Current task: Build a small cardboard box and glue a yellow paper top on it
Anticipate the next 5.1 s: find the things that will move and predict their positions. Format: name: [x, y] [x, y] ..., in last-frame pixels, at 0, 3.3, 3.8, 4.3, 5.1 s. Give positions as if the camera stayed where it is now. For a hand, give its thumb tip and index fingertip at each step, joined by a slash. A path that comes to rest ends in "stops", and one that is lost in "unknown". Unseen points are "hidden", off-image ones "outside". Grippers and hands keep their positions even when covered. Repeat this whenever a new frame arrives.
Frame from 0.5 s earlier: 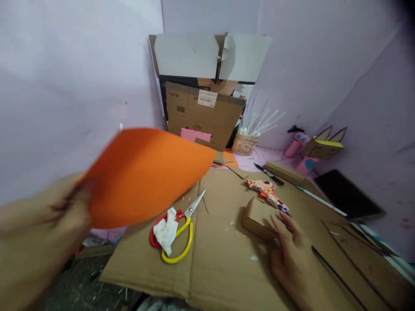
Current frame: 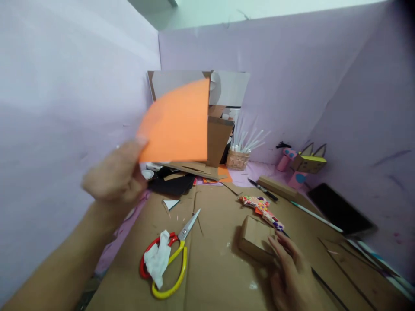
large orange paper sheet: [178, 125] [221, 180] stops
flat brown cardboard sheets: [195, 169] [195, 169] [167, 159] [168, 151] [170, 145]
pink paper piece: [191, 153] [191, 153] [191, 153] [184, 150] [185, 144]
left hand: [132, 167]/[141, 141] [165, 199]/[173, 185] [167, 194]/[170, 189] [167, 194]/[169, 188] [180, 166]/[178, 164]

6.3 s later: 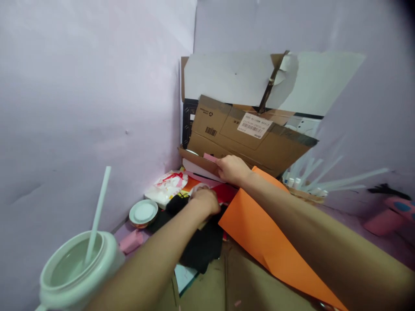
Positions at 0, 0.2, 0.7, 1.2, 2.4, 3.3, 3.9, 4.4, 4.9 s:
white and red tissue pack: [166, 187] [166, 187] [161, 182] [162, 199] stops
flat brown cardboard sheets: [200, 162] [199, 162] [199, 163] [200, 164] [200, 164] [199, 166] [199, 166] [199, 166] [200, 170]
left hand: [218, 206]/[212, 198] [228, 222]/[217, 212] [191, 192]/[189, 185] [184, 194]/[185, 191] [186, 189]/[184, 190] [184, 195]/[185, 194] [178, 187]/[180, 190] [179, 193]/[180, 191] [183, 182]/[182, 185]
right hand: [222, 170]/[219, 170] [222, 170]/[219, 171] [221, 172]/[219, 172] [221, 174]/[218, 172] [222, 175]/[218, 174] [219, 177]/[215, 173] stops

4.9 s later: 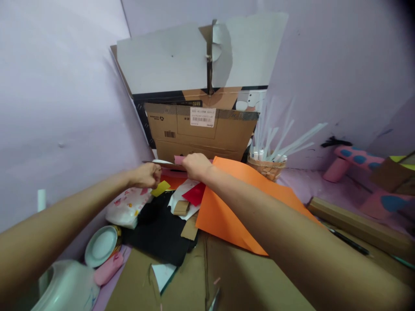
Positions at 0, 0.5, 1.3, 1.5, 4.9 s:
small bright yellow paper square: [161, 187] [159, 179] hidden hidden hidden
flat brown cardboard sheets: [170, 167] [177, 175] [198, 227] [198, 227] hidden
pink paper piece: [180, 160] [189, 164] [196, 168] stops
right hand: [189, 171]/[185, 167] [182, 184]/[183, 178] unknown

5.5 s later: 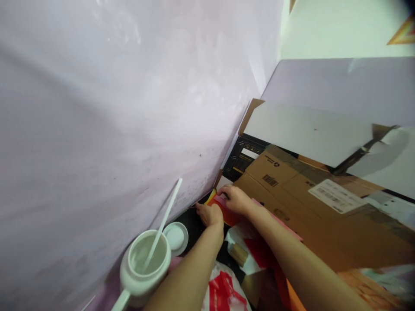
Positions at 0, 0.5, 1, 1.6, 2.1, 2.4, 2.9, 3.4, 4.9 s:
stack of colored paper sheets: [222, 208] [221, 198] [214, 199] [222, 206] [221, 206] [216, 197] [224, 203] stops
left hand: [213, 198]/[207, 198] [233, 208]/[231, 207] [219, 206]/[220, 209] [216, 206]/[217, 209] [215, 205]/[217, 207] [221, 211]/[217, 206] [224, 215]/[212, 207] [214, 203]/[213, 203] [215, 201]/[213, 202]
right hand: [228, 200]/[218, 197] [226, 196]/[221, 196] [213, 206]/[216, 204] [222, 197]/[223, 194] [223, 200]/[218, 198] [214, 203]/[220, 206] [222, 198]/[225, 201] [217, 202]/[225, 202] [219, 202]/[218, 198]

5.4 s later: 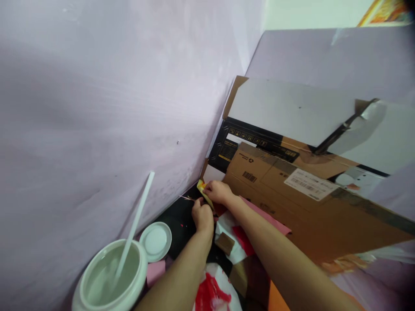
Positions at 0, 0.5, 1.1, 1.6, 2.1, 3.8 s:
large pale yellow paper sheet: [202, 187] [202, 190] [201, 190] [201, 193] [205, 197] [216, 172]
stack of colored paper sheets: [209, 198] [211, 200] [213, 204] [215, 205] [216, 205] hidden
left hand: [206, 198]/[204, 197] [202, 193]/[202, 194] [201, 191]/[199, 192] [198, 192]/[197, 193] [198, 193]/[194, 193] [228, 173]/[219, 221]

